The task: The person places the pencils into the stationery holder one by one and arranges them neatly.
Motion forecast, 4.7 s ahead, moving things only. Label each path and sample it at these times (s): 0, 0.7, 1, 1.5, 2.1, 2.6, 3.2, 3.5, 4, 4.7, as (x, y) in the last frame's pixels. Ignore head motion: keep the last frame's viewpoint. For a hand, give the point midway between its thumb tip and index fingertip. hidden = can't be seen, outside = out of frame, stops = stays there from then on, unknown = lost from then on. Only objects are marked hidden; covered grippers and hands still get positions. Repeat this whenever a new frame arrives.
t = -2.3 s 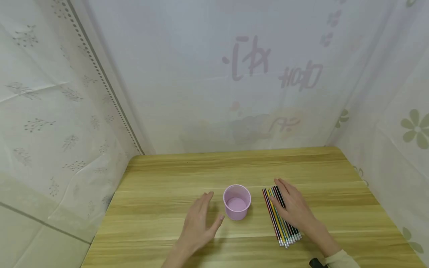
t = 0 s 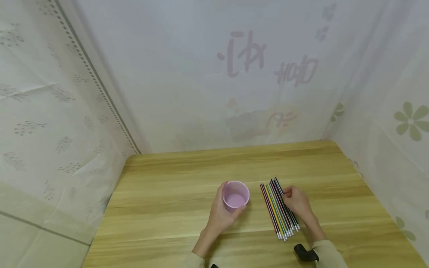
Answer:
black striped pencil: (288, 203) (280, 184) (274, 174) (261, 158) (241, 166) (236, 177) (233, 185) stops
right hand: (281, 197) (276, 178) (271, 169) (259, 155) (239, 162) (233, 172) (230, 182) (232, 183) (248, 178) (270, 183)

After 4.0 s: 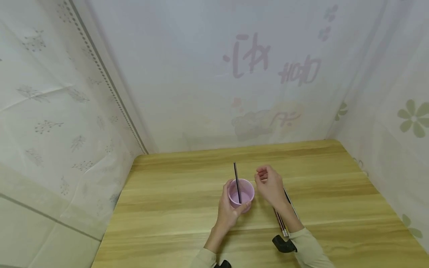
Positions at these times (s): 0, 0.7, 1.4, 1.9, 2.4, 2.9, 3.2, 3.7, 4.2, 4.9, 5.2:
dark blue-black striped pencil: (290, 202) (290, 202) (290, 202) (291, 204) (292, 202) (285, 193) (278, 184) (267, 173) (255, 162) (243, 174) (241, 178)
right hand: (253, 175) (274, 180) (282, 190) (282, 193) (283, 191) (278, 182) (272, 175) (264, 162) (253, 154) (239, 164) (237, 170)

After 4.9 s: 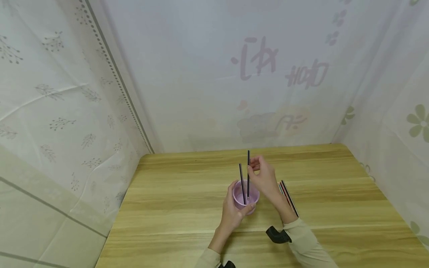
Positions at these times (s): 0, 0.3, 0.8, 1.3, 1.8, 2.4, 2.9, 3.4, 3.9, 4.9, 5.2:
dark blue-black striped pencil: (249, 175) (247, 180) (244, 185) stops
black striped pencil: (293, 205) (293, 205) (293, 205) (293, 205) (293, 205) (293, 205) (294, 206) (297, 204) (296, 201) (282, 178) (273, 169)
right hand: (245, 166) (242, 171) (243, 177) (258, 172) (279, 168) (286, 183) (287, 191) (288, 191) (286, 186) (277, 163) (271, 156)

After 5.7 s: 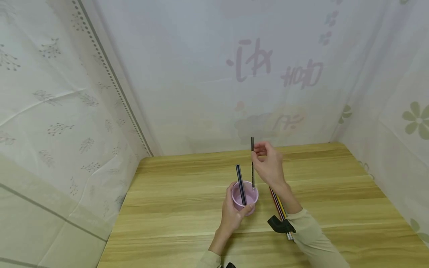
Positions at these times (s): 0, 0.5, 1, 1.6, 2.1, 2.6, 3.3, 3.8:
black striped pencil: (253, 163) (247, 176) (245, 184) stops
right hand: (250, 151) (242, 164) (241, 171) (254, 173) (270, 178) (279, 186) (284, 195) (285, 194)

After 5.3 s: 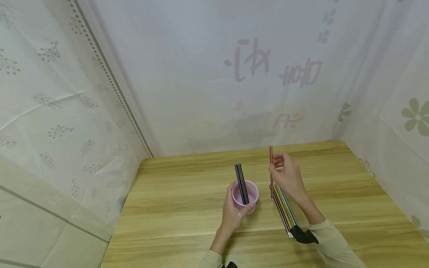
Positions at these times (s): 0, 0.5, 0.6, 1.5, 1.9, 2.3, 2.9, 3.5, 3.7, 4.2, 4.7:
red striped pencil: (271, 173) (263, 158) (261, 158) (246, 174) (246, 180) (245, 184) stops
right hand: (269, 162) (263, 149) (259, 148) (242, 162) (241, 168) (245, 173) (265, 174) (277, 186) (280, 189) (282, 193) (282, 193)

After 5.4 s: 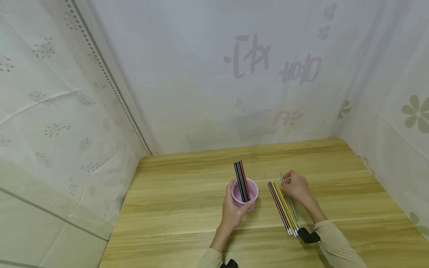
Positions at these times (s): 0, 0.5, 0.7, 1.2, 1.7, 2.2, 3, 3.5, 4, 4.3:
teal striped pencil: (290, 199) (285, 188) (282, 185) (271, 170) (254, 165) (243, 175) (238, 182) stops
right hand: (281, 182) (279, 173) (276, 170) (269, 156) (252, 150) (237, 160) (232, 172) (239, 171) (256, 169) (264, 172)

